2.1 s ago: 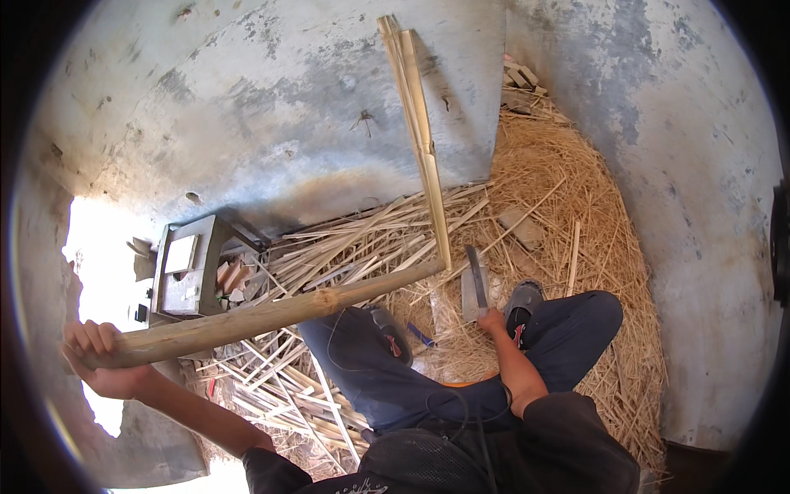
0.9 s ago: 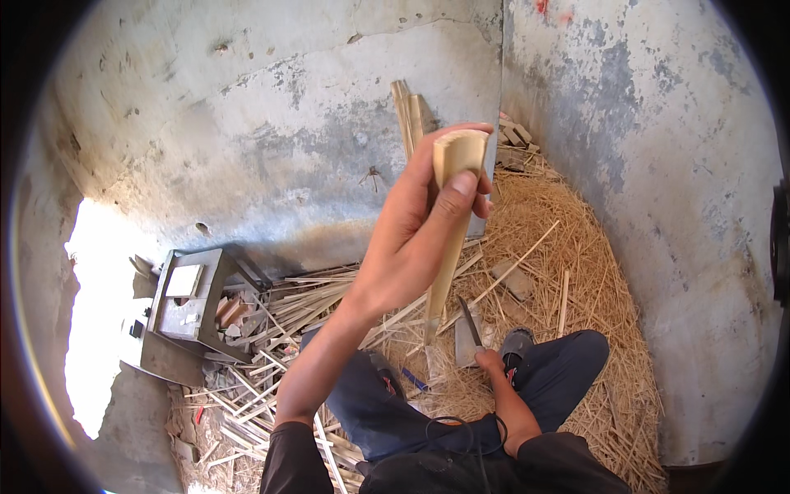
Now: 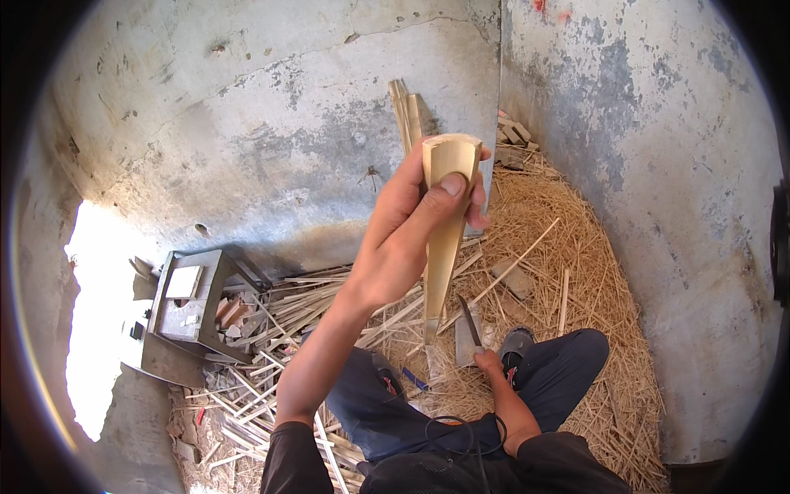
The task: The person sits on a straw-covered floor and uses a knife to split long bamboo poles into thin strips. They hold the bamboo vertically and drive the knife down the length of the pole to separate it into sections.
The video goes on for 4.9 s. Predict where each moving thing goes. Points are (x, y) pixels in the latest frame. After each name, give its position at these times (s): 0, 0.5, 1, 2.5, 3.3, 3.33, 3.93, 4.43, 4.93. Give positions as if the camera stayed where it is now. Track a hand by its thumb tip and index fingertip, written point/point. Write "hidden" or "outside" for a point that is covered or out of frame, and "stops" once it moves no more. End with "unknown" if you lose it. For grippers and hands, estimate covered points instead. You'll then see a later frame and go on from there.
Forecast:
smooth split bamboo section: (443, 245) (434, 240) (434, 240) (407, 235) (406, 217) (410, 215) (427, 213) (466, 204) (456, 176)
long machete knife: (470, 325) (469, 325) (470, 325) (465, 334) (462, 353) stops
left hand: (458, 177)/(480, 150) (443, 167)/(466, 144) (445, 169)/(461, 135) (376, 177)/(389, 131) (423, 229)/(426, 216) (423, 228)/(426, 215) (397, 240)/(390, 216) (408, 310)/(397, 291) (413, 317)/(404, 297)
right hand: (475, 355)/(484, 355) (474, 355)/(484, 354) (473, 355)/(484, 354) (466, 370)/(474, 366) (438, 323)/(441, 303) (436, 320)/(438, 300) (442, 319)/(441, 312) (465, 255)/(467, 253) (459, 230)/(460, 223)

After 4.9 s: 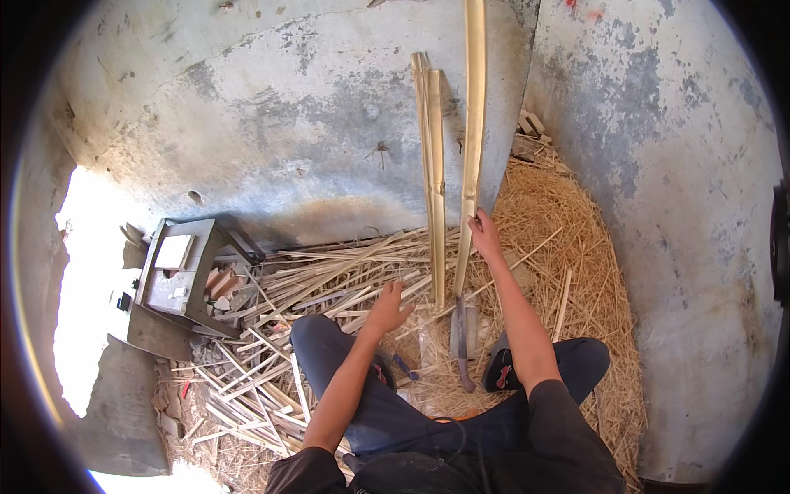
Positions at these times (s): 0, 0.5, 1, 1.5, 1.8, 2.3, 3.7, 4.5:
smooth split bamboo section: (473, 161) (475, 173) (423, 184) (426, 184) (422, 188) (411, 187) stops
right hand: (469, 218)/(471, 210) (467, 236)/(469, 227) (422, 250)/(425, 247) (427, 248)/(431, 238) (428, 249)/(433, 231) (427, 237)/(431, 228) (415, 118)/(412, 112) (437, 111)/(438, 100)

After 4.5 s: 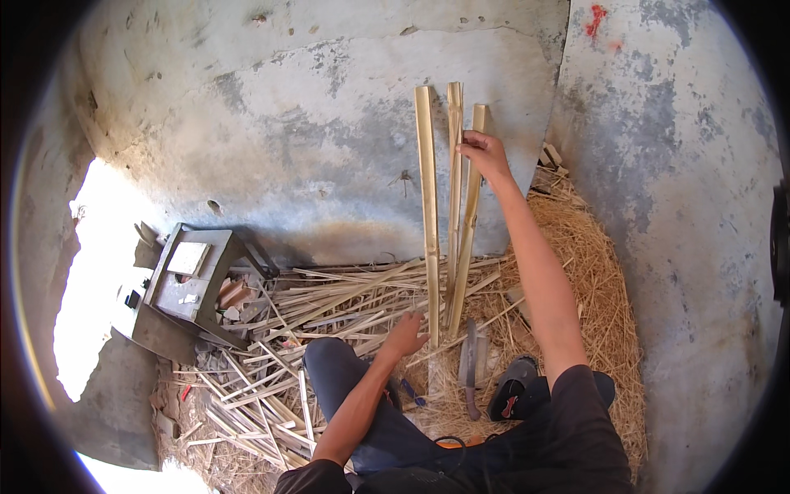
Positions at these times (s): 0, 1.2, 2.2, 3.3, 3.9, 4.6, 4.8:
split bamboo section with frayed node: (454, 207) (582, 210) (572, 203) (503, 242) (478, 282) (481, 281) (469, 298)
left hand: (427, 337)/(421, 317) (486, 328)/(492, 335) (472, 339)/(478, 346) (452, 288)/(449, 256) (484, 265)/(486, 254) (491, 252)/(485, 251) (482, 263)/(481, 256)

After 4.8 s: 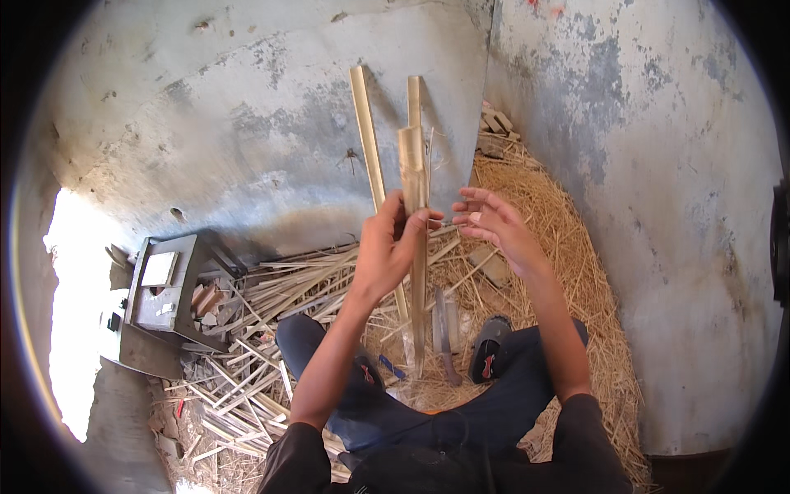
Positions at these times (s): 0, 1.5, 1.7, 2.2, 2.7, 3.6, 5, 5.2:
split bamboo section with frayed node: (418, 247) (428, 186) (428, 178) (471, 199) (482, 199) (485, 206) (453, 211) (431, 220)
long machete knife: (444, 340) (445, 335) (452, 315) (557, 274) (561, 264) (492, 273) (457, 322) (452, 309)
left hand: (425, 211)/(425, 206) (431, 134)/(424, 86) (442, 129)/(442, 92) (482, 146)/(487, 117) (495, 144)/(496, 112) (519, 133)/(524, 113) (391, 86)/(440, 141) (347, 95)/(405, 145)
right hand: (474, 213)/(464, 198) (445, 362)/(447, 356) (460, 329)/(473, 323) (591, 332)/(589, 326) (602, 361)/(597, 343) (506, 330)/(507, 321) (449, 358)/(450, 364) (447, 352)/(449, 358)

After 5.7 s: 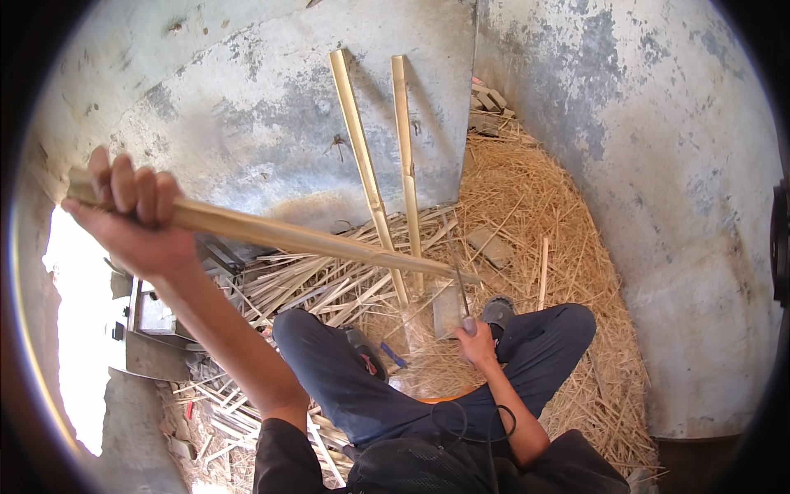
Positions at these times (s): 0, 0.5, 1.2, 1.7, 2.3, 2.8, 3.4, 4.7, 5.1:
split bamboo section with frayed node: (290, 237) (268, 317) (290, 299) (347, 239) (432, 227) (425, 240) (393, 229) (285, 355) (292, 368)
long machete knife: (462, 290) (476, 294) (492, 234) (472, 254) (454, 254) (447, 267) (440, 276) (462, 309) (508, 260)
left hand: (65, 202)/(103, 192) (58, 343)/(63, 340) (64, 353)/(79, 356) (197, 179)/(266, 178) (421, 102)/(407, 123) (401, 123)/(402, 144) (349, 137)/(360, 159) (81, 418)/(80, 409) (80, 414)/(72, 397)
right hand: (456, 329)/(462, 336) (478, 326)/(481, 330) (474, 293)/(462, 303) (476, 316)/(464, 332) (464, 316)/(452, 336) (458, 315)/(456, 336) (441, 329)/(444, 335) (458, 331)/(462, 334) (479, 303)/(479, 311)

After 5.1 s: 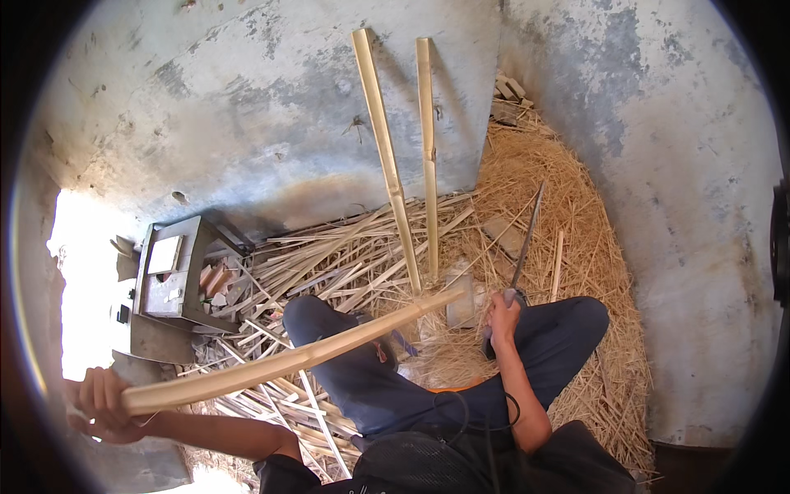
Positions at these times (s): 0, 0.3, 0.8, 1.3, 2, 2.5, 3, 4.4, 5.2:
split bamboo section with frayed node: (302, 357) (329, 279) (422, 211) (399, 209) (408, 219) (411, 225) (419, 233) (458, 179) (434, 194)
long machete knife: (525, 251) (511, 249) (453, 259) (440, 258) (447, 271) (434, 252) (449, 255) (450, 295) (449, 293)
left hand: (81, 410)/(72, 393) (132, 241)/(162, 259) (354, 132)/(356, 172) (333, 123)/(333, 168) (348, 137)/(344, 180) (352, 144)/(346, 186) (367, 158)/(357, 200) (499, 144)/(472, 138) (443, 133)/(439, 184)
right hand: (494, 293)/(494, 301) (489, 304)/(492, 311) (453, 326)/(454, 334) (443, 312)/(446, 321) (447, 312)/(450, 319) (439, 307)/(442, 307) (449, 310)/(453, 316) (446, 327)/(447, 333) (445, 328)/(447, 333)

